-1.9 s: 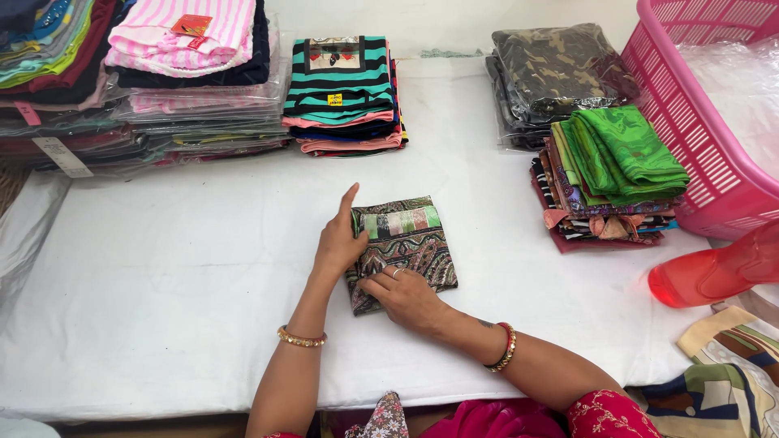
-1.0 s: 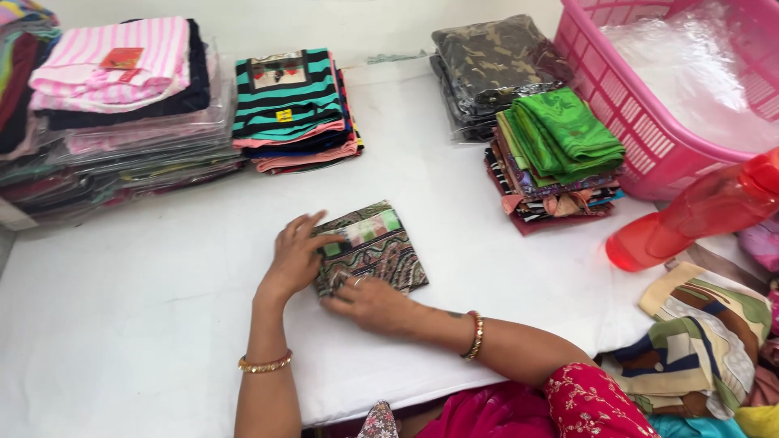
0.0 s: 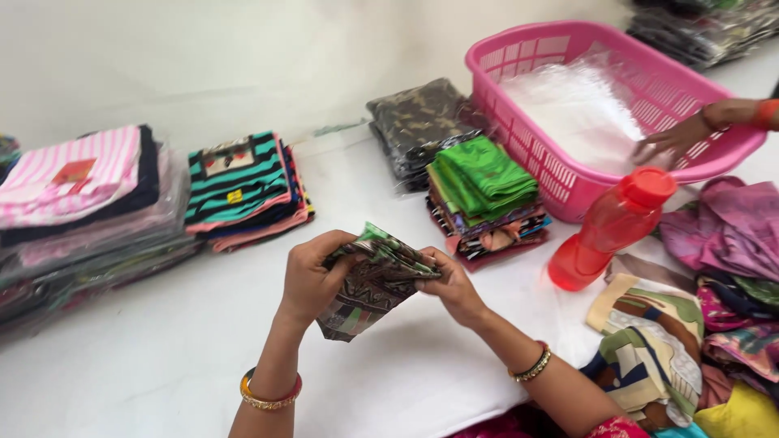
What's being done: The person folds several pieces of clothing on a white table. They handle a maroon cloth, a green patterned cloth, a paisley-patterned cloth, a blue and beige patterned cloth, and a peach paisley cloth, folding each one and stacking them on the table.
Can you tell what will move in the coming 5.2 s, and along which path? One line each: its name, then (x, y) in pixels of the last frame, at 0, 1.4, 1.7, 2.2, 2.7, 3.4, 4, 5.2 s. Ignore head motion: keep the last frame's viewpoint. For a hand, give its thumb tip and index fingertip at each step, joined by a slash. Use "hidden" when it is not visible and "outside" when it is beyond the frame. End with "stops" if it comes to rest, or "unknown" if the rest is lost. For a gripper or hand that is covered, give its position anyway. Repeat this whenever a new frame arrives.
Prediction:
dark green paisley cloth: (371, 280) (504, 169) (497, 176) (496, 178) (489, 173) stops
blue, green and beige patterned cloth: (645, 347) (645, 347) (645, 347) (645, 347) (645, 347) (647, 349) (579, 321) (269, 310)
left hand: (357, 253)/(354, 242) (525, 132)/(523, 118) (531, 172)/(532, 146) (531, 175)/(530, 149) (475, 235)/(482, 189) (306, 359)/(317, 275) (338, 364)/(360, 280) (130, 255)/(117, 264)
right hand: (414, 290)/(407, 265) (529, 185)/(560, 177) (547, 185)/(575, 176) (504, 198)/(511, 193) (485, 210)/(487, 209) (612, 337)/(624, 316) (518, 288)/(519, 276) (391, 356)/(391, 347)

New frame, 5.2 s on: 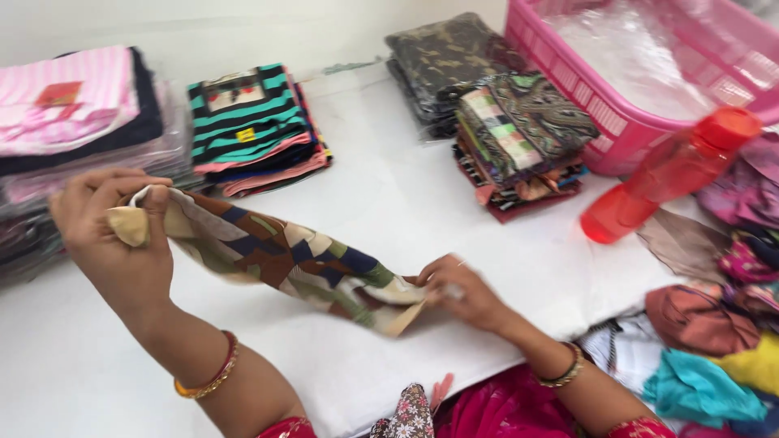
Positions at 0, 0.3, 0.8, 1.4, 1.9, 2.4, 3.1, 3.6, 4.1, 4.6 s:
blue, green and beige patterned cloth: (292, 258) (299, 263) (333, 309) (357, 304) (346, 285) (302, 184) (346, 296) (337, 284) (331, 278) (333, 276)
left hand: (175, 175)/(160, 185) (127, 205)/(115, 210) (234, 227)/(199, 178) (328, 283)/(331, 238) (209, 302)/(199, 285) (101, 235)/(84, 227) (180, 399)/(177, 394) (186, 331)/(177, 336) (235, 297)/(225, 277) (311, 297)/(294, 265)
right hand: (429, 302)/(429, 293) (464, 192)/(464, 199) (416, 280)/(417, 257) (450, 213)/(445, 209) (478, 165)/(468, 158) (464, 82)/(457, 76) (517, 261)/(510, 254) (461, 198)/(451, 197) (420, 218)/(406, 198) (409, 257)/(395, 221)

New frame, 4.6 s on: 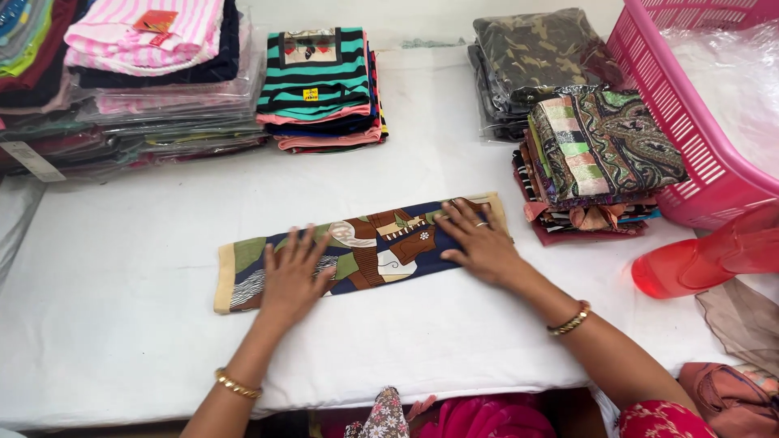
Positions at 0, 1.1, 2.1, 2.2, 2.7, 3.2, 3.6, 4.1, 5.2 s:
blue, green and beige patterned cloth: (363, 253) (345, 258) (323, 261) (319, 262) (302, 264) (306, 262) (309, 260) (344, 255) (339, 253)
left hand: (336, 267)/(328, 232) (372, 224)/(395, 221) (353, 248)/(338, 195) (338, 250)/(325, 199) (233, 284)/(232, 252) (246, 281)/(209, 268) (260, 268)/(250, 260) (370, 264)/(362, 252) (356, 285)/(360, 243)
right hand: (441, 255)/(436, 216) (477, 217)/(471, 209) (391, 268)/(378, 251) (395, 262)/(384, 243) (411, 253)/(401, 234) (414, 257)/(403, 242) (415, 257)/(405, 244) stops

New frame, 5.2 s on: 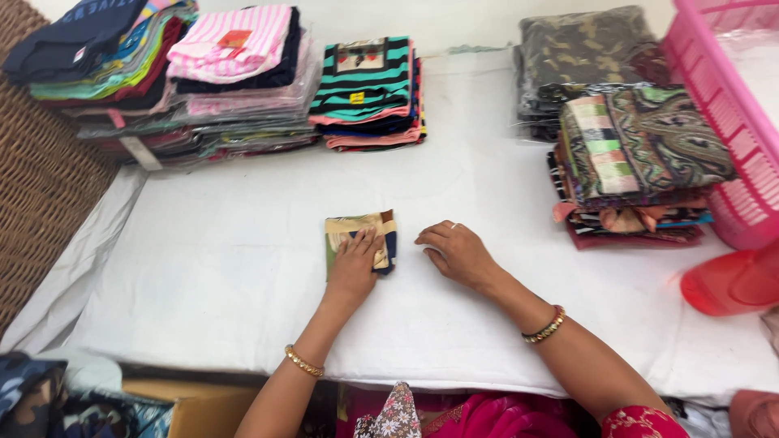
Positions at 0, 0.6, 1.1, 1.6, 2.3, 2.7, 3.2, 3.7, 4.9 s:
blue, green and beige patterned cloth: (362, 243) (392, 274) (417, 264) (553, 187) (680, 126) (679, 124) (690, 115) (677, 126) (638, 116)
peach paisley cloth: (756, 415) (756, 415) (756, 415) (756, 415) (756, 415) (756, 415) (756, 415) (756, 415) (776, 415)
left hand: (375, 274)/(381, 235) (357, 248)/(384, 244) (404, 269)/(405, 255) (543, 153)/(553, 149) (681, 90)/(695, 76) (659, 103)/(655, 77) (675, 95)/(698, 70) (695, 164)/(721, 133) (465, 260)/(490, 210)
right hand: (429, 252)/(420, 243) (415, 260)/(409, 228) (434, 233)/(437, 233) (572, 210)/(631, 152) (657, 166)/(698, 133) (659, 168)/(698, 136) (656, 174)/(728, 138) (660, 172)/(702, 146) (776, 419)/outside

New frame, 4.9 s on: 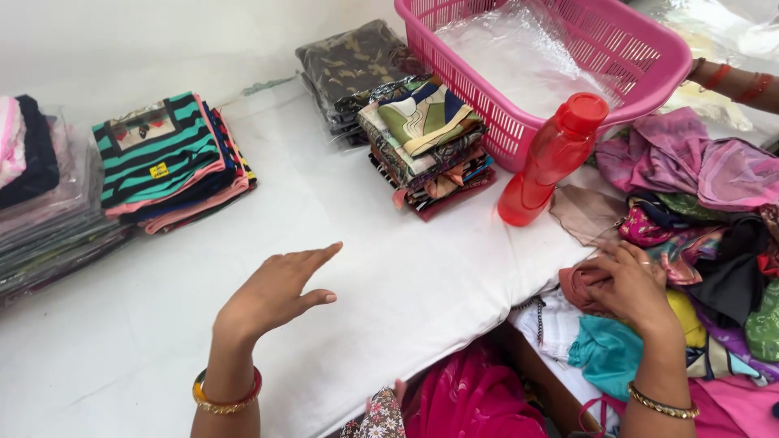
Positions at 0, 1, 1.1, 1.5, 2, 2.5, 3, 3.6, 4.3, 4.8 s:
peach paisley cloth: (589, 286) (445, 333) (417, 310) (290, 268) (280, 323) (147, 237) (244, 355) (257, 337) (266, 323) (260, 324)
left hand: (338, 301)/(340, 243) (369, 306)/(353, 246) (329, 280)/(318, 232) (100, 291)/(114, 266) outside/(28, 358) outside outside outside outside outside
right hand: (589, 292)/(589, 264) (363, 273)/(364, 269) (349, 258)/(353, 259) (368, 167)/(376, 161) (337, 218)/(335, 193) (323, 86)/(310, 81) (411, 231)/(415, 229) (352, 250)/(334, 226) (391, 283)/(362, 275) (379, 277)/(364, 272)

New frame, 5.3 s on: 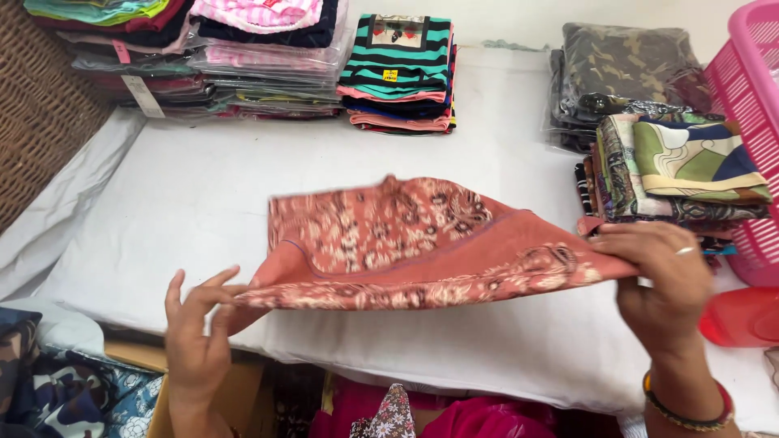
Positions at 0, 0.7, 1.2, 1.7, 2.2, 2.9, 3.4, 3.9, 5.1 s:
peach paisley cloth: (408, 249) (423, 195) (427, 132) (418, 281) (413, 259) (415, 261) (413, 247) (411, 215) (377, 233)
left hand: (239, 301)/(243, 299) (243, 161)/(233, 152) (207, 147)/(200, 144) (244, 335)/(255, 320) (289, 227)/(288, 208) (315, 230)/(313, 203) (299, 228)/(286, 221) (267, 245)/(276, 240) (294, 263)/(284, 242)
right hand: (618, 247)/(602, 243) (618, 94)/(612, 90) (726, 105)/(708, 109) (639, 319)/(626, 302) (548, 205)/(547, 201) (530, 211)/(531, 195) (547, 196)/(547, 186) (580, 210)/(576, 209) (403, 249)/(397, 244)

